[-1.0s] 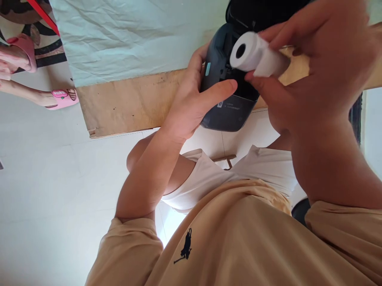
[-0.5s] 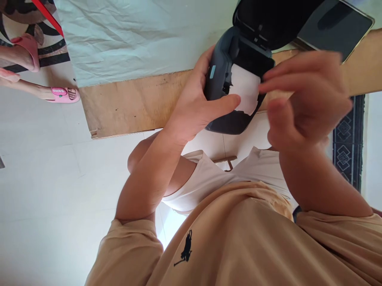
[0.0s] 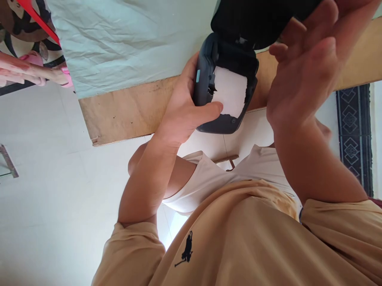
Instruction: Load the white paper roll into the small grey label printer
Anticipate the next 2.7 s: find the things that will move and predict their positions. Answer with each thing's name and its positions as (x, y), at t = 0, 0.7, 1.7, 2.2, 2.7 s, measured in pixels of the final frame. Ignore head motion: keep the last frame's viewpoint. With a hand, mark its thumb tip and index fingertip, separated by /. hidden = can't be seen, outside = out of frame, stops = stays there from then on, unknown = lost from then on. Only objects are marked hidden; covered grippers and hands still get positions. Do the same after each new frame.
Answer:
white paper roll: (230, 89) (227, 104) (227, 104) (224, 101) (235, 79)
left hand: (226, 98)/(218, 63) (238, 78)/(219, 65) (209, 35)/(220, 72) unknown
right hand: (314, 54)/outside (239, 92)/(240, 44) (244, 92)/(240, 45) (235, 104)/(247, 45) (286, 19)/(284, 19)

